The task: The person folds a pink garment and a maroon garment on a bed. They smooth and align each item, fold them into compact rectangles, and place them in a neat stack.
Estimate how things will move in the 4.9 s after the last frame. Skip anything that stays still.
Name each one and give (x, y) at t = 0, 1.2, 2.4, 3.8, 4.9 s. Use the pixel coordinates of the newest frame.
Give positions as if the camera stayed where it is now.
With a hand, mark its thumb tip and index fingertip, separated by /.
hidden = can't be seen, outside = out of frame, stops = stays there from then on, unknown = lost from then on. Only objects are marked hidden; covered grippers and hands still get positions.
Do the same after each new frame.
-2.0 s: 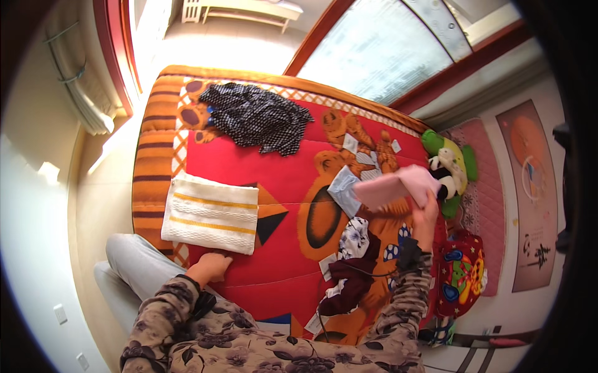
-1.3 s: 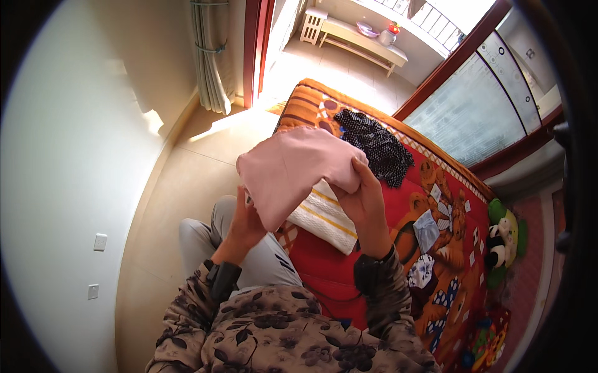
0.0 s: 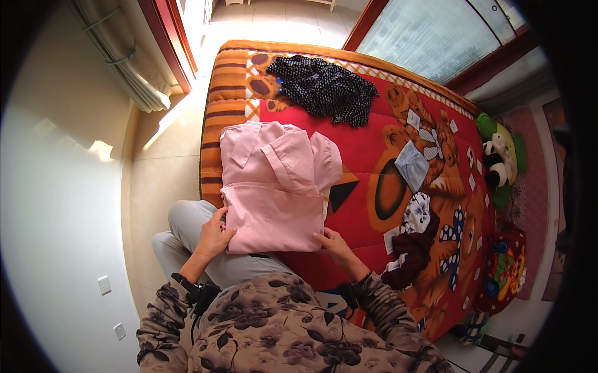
pink short-sleeved blouse: (276, 188) (276, 185) (277, 176) (275, 185) (279, 182)
folded white towel with yellow stripes: (326, 200) (321, 208) (475, 243) (428, 274) (428, 274)
left hand: (235, 230)/(226, 211) (275, 233)/(280, 222) (236, 219)/(243, 219) (265, 246)/(269, 230) (251, 204)/(258, 194)
right hand: (314, 233)/(310, 233) (319, 190)/(318, 190) (489, 263)/(488, 256) (268, 171)/(280, 160) (334, 169)/(336, 167)

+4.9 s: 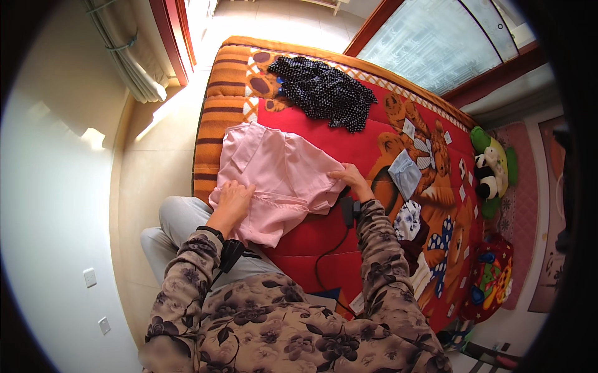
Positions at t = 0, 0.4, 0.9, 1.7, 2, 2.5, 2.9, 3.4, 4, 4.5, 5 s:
pink short-sleeved blouse: (273, 182) (274, 177) (329, 139) (305, 174) (305, 173) (304, 170) (301, 173) (299, 174) (298, 173) (307, 174) (308, 173)
left hand: (243, 203)/(251, 193) (263, 206)/(269, 204) (206, 151)/(212, 146) (234, 192)/(242, 200) (245, 201)/(251, 201) (248, 207)/(250, 204) (242, 205)/(239, 204) (239, 205)/(232, 197) (237, 206)/(235, 197) (226, 201)/(231, 206) (229, 202)/(228, 206)
right hand: (327, 173)/(330, 170) (334, 161)/(329, 160) (448, 165)/(444, 159) (253, 206)/(253, 195) (262, 193)/(265, 177) (253, 195)/(261, 188) (248, 190)/(253, 185) (258, 179)/(259, 175) (245, 204)/(244, 202) (273, 207)/(275, 202) (353, 221)/(355, 222)

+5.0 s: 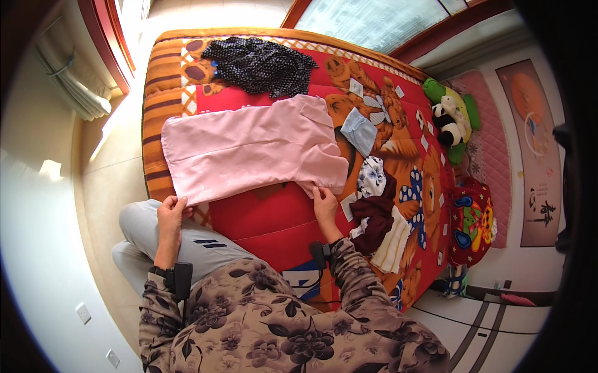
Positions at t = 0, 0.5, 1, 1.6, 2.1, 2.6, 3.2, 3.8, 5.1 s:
pink short-sleeved blouse: (257, 149) (257, 149) (257, 149) (255, 150) (259, 116) (113, 61) (206, 84) (242, 144) (235, 157)
left hand: (184, 196)/(184, 200) (184, 196)/(185, 200) (185, 197)/(185, 200) (186, 196)/(185, 199) (133, 128)/(135, 113) unknown
right hand: (315, 188)/(318, 189) (306, 189)/(307, 188) (320, 183)/(321, 181) (309, 200)/(313, 194) (346, 126)/(346, 123) (315, 32)/(319, 35) (335, 66)/(340, 58) (294, 202)/(295, 198) (275, 152)/(285, 137)

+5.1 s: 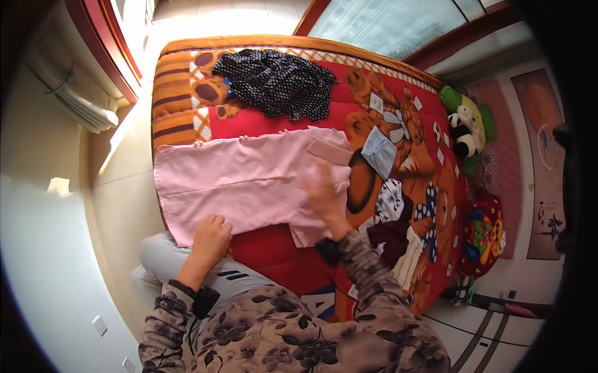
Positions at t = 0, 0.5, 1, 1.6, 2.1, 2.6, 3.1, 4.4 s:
left hand: (222, 237)/(222, 232) (294, 238)/(301, 229) (291, 242)/(293, 235) (293, 246)/(297, 239) (301, 237)/(302, 233) (281, 189)/(281, 193) (283, 195)/(282, 199) (281, 195)/(271, 196)
right hand: (295, 178)/(305, 162) (345, 215)/(346, 219) (336, 227)/(333, 230) (342, 227)/(345, 228) (332, 183)/(331, 188) (340, 177)/(336, 173) (342, 192)/(346, 189) (334, 180)/(336, 179)

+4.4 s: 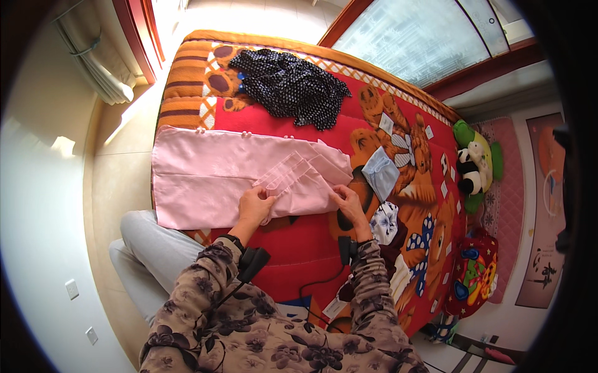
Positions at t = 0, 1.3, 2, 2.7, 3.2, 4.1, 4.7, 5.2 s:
pink short-sleeved blouse: (250, 177) (250, 179) (247, 175) (223, 174) (220, 175) (222, 178) (198, 171) (199, 177)
left hand: (273, 198)/(264, 197) (280, 205)/(287, 192) (288, 193)/(296, 177) (247, 174)/(250, 180) (238, 190)/(232, 180) (252, 204)/(251, 180) (191, 166)/(213, 161) (175, 192)/(167, 180)
right hand: (330, 193)/(332, 192) (343, 194)/(343, 197) (336, 185)/(336, 177) (273, 202)/(282, 184) (255, 227)/(260, 203) (295, 172)/(302, 171) (218, 178)/(231, 153) (230, 177)/(240, 166)

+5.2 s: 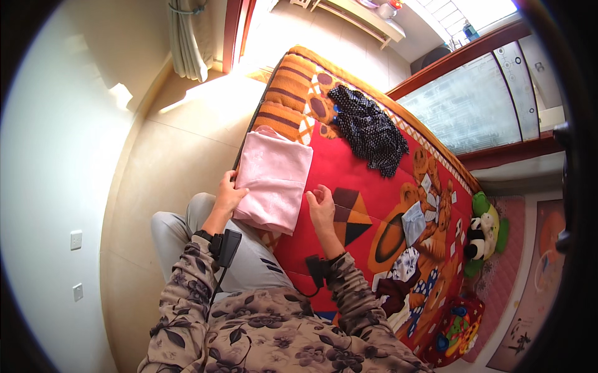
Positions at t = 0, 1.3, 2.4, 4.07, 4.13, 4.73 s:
pink short-sleeved blouse: (273, 182) (305, 195) (344, 246) (382, 315) (381, 315) (390, 318)
left hand: (246, 188)/(238, 174) (282, 192)/(283, 182) (338, 282)/(350, 273) (232, 202)/(232, 187) (231, 202)/(231, 188) (231, 207)/(232, 196)
right hand: (306, 192)/(315, 185) (331, 195)/(322, 189) (344, 248)/(342, 243) (388, 324)/(385, 323) stops

